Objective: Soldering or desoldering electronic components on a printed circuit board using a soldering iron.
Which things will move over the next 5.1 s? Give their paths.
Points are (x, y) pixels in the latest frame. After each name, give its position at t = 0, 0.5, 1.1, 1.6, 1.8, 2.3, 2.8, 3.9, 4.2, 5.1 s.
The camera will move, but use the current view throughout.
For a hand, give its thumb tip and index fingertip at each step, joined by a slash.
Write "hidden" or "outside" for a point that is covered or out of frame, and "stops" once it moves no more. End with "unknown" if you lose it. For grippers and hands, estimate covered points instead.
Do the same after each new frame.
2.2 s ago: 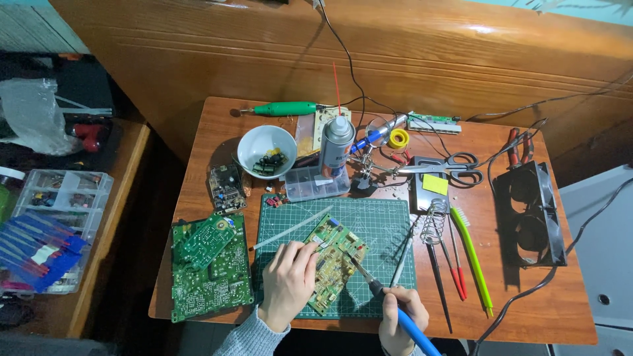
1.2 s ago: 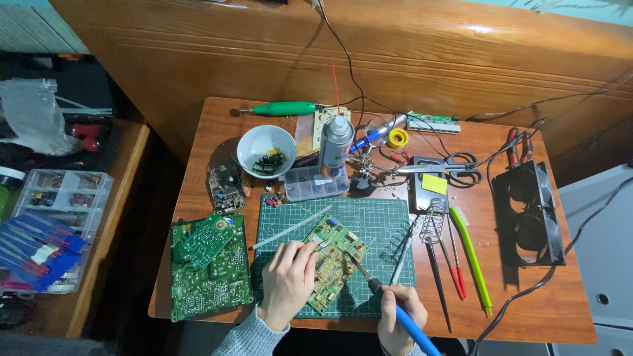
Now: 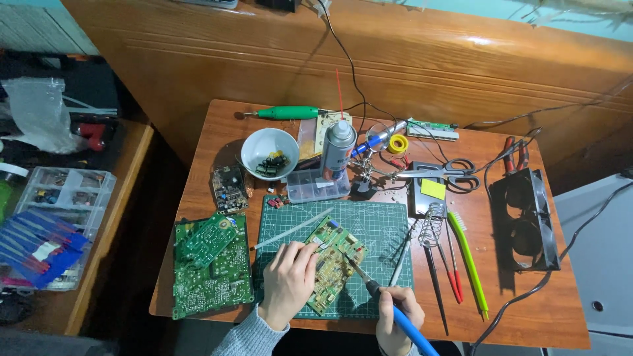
blue-handled soldering iron: (394, 311) (396, 313) (395, 313) (397, 311) (395, 309) (398, 320) (388, 302) (379, 262) (383, 249) (379, 295)
black tweezers: (316, 250) (317, 250) (317, 250) (317, 250) (318, 250) (318, 264) (312, 287) (297, 233) (304, 230) (297, 270)
left hand: (315, 254)/(316, 246) (315, 254)/(315, 245) (316, 254)/(315, 245) (316, 254)/(316, 246) (315, 254)/(316, 245) (317, 273)/(317, 261) (317, 285)/(311, 280) (295, 238)/(292, 247) (303, 233)/(303, 239) (297, 272)/(298, 272)
right hand: (388, 291)/(381, 294) (389, 293)/(384, 295) (388, 293)/(382, 296) (393, 290)/(385, 293) (388, 287)/(380, 292) (399, 302)/(392, 299) (398, 303)/(394, 297) (366, 239)/(360, 241) (376, 228)/(371, 231) (379, 276)/(367, 284)

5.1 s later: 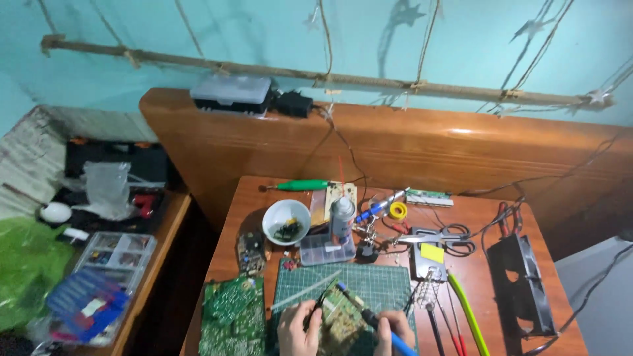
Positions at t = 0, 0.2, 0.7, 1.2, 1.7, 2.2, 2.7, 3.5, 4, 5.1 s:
blue-handled soldering iron: (386, 331) (384, 335) (401, 332) (407, 348) (404, 352) (410, 355) (417, 333) (414, 335) (418, 338) (414, 342)
green and tan circuit board: (337, 322) (337, 322) (337, 322) (337, 322) (337, 322) (337, 322) (337, 322) (337, 322) (337, 328) (349, 328)
black tweezers: (316, 307) (310, 312) (304, 296) (321, 305) (319, 307) (326, 294) (333, 290) (337, 290) (328, 288) (337, 291)
left hand: (317, 308)/(317, 308) (311, 312)/(313, 313) (305, 301)/(308, 311) (328, 307)/(323, 298) (325, 307)/(322, 311) (338, 298)/(328, 291) (336, 294)/(336, 289) (338, 292)/(337, 298) (335, 305)/(327, 297) (347, 294)/(337, 302)
right hand: (386, 314)/(376, 322) (383, 316)/(374, 325) (397, 313)/(389, 315) (402, 329)/(392, 329) (400, 332)/(391, 331) (403, 333)/(394, 335) (405, 312)/(402, 319) (398, 311)/(402, 326) (402, 312)/(406, 329) (398, 318)/(403, 335)

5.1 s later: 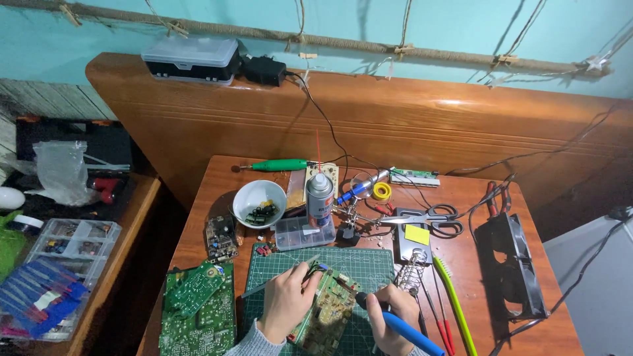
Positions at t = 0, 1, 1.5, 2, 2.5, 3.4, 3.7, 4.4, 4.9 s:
black tweezers: (309, 272) (309, 268) (312, 272) (310, 287) (309, 289) (309, 289) (307, 289) hidden hidden
left hand: (319, 274)/(309, 283) (314, 274)/(315, 268) (316, 273)/(321, 264) (327, 280)/(321, 287) (321, 283)/(323, 288) (323, 281)/(319, 292) (324, 282)/(318, 289) (318, 281)/(315, 289) (327, 286)/(316, 293)

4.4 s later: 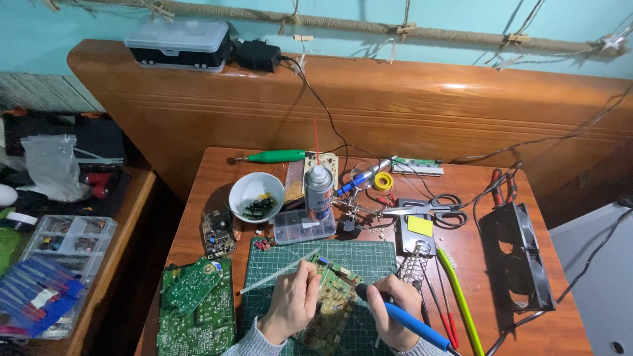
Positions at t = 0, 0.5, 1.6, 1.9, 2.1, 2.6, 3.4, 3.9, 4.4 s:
left hand: (318, 276)/(315, 285) (327, 281)/(316, 288) (331, 282)/(326, 277) (329, 280)/(329, 274) (331, 282)/(332, 271) (333, 282)/(329, 280) stops
right hand: (370, 285)/(375, 300) (371, 286)/(375, 300) (380, 280)/(381, 295) (382, 280)/(391, 304) (381, 282)/(392, 307) (370, 284)/(381, 307) stops

